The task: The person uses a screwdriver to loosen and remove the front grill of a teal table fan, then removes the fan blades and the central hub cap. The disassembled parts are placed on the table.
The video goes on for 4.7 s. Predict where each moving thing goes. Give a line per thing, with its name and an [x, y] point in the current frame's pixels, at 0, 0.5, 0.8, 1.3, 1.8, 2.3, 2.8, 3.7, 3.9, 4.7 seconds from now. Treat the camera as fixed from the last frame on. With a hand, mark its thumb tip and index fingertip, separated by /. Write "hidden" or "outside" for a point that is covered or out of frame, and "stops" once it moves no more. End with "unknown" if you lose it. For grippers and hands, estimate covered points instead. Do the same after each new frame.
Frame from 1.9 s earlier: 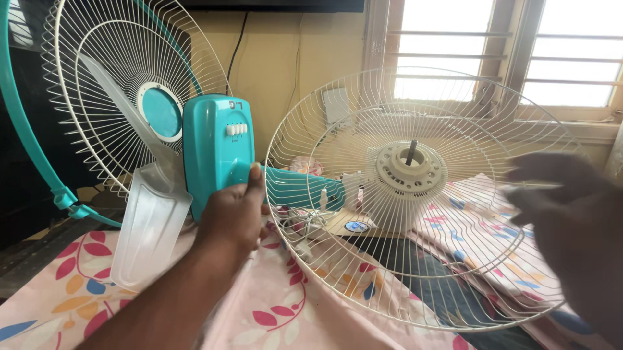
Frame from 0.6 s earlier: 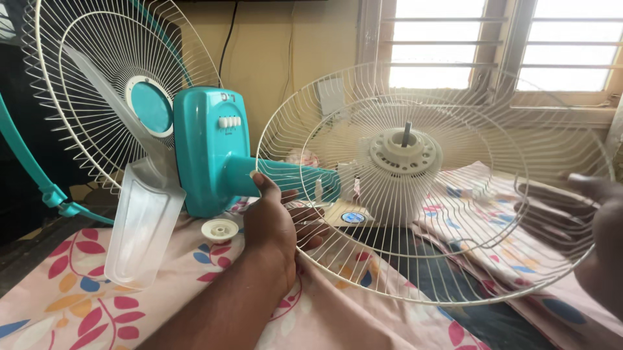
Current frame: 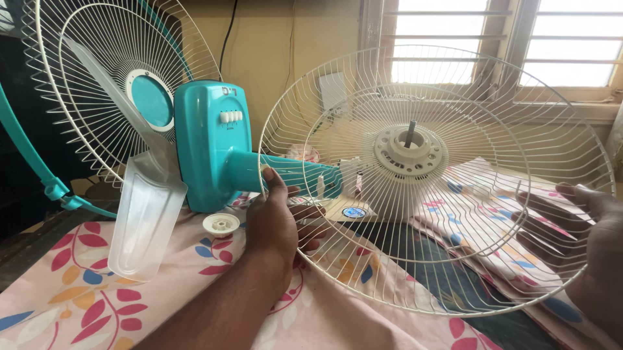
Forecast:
white plastic grill lock nut: [409, 143] [409, 143] [409, 143] [409, 143] [411, 137] [420, 138] [420, 140] [413, 139] stops
left hand: [267, 166]/[300, 190] [283, 167]/[307, 185] [264, 168]/[302, 192] [268, 157]/[288, 191] [281, 151]/[288, 175] [281, 140]/[278, 165] [277, 151]/[266, 166] [280, 150]/[272, 165] [283, 149]/[273, 164] [276, 158]/[277, 168]
right hand: [572, 194]/[545, 200] [559, 174]/[531, 181] [561, 197]/[538, 208] [496, 183]/[519, 147] [429, 154]/[437, 138] [400, 164]/[418, 118] [402, 163]/[409, 135] [414, 138]/[415, 134] [419, 125]/[415, 124] [401, 168]/[429, 116]

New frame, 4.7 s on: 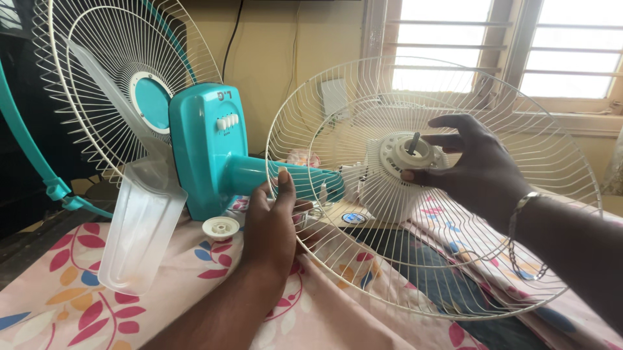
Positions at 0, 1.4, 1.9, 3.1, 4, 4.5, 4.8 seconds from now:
left hand: [282, 166]/[282, 176] [265, 170]/[302, 179] [263, 168]/[298, 186] [265, 176]/[298, 192] [278, 164]/[267, 169] [320, 169]/[273, 117] [284, 168]/[303, 189]
right hand: [405, 180]/[433, 128] [401, 160]/[446, 116] [411, 174]/[450, 123] [537, 228]/[579, 179] [553, 223]/[582, 173] [535, 198]/[565, 166] [545, 221]/[529, 230]

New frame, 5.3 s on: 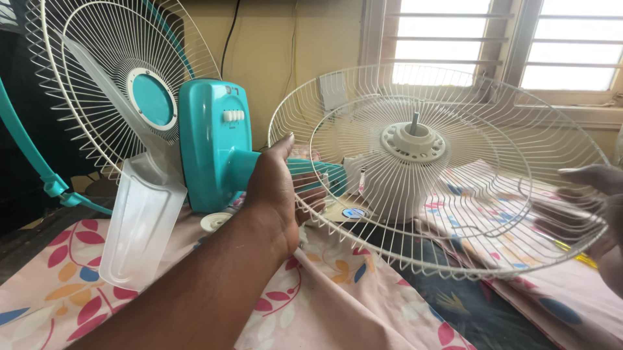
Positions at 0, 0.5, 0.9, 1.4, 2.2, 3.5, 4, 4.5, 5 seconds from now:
left hand: [285, 136]/[308, 158] [262, 142]/[300, 166] [256, 147]/[294, 170] [257, 164]/[283, 178] [261, 163]/[285, 176] [392, 123]/[357, 83] [396, 139]/[346, 101] [327, 106]/[308, 86] [221, 114]/[181, 77]
right hand: [574, 182]/[551, 200] [437, 123]/[434, 112] [414, 129]/[409, 131] [417, 153]/[420, 100] [414, 164]/[440, 117] [453, 138]/[465, 124] [446, 147]/[464, 129] [500, 202]/[518, 169] [497, 203]/[505, 175]

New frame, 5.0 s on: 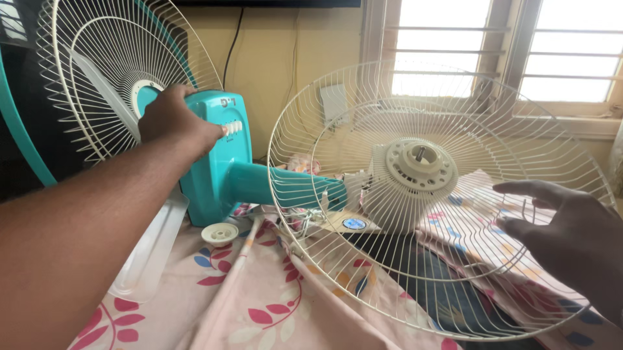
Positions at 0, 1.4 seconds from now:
white wire rear fan grill: [422, 187] [424, 146]
left hand: [223, 132]/[185, 95] [238, 85]/[230, 97]

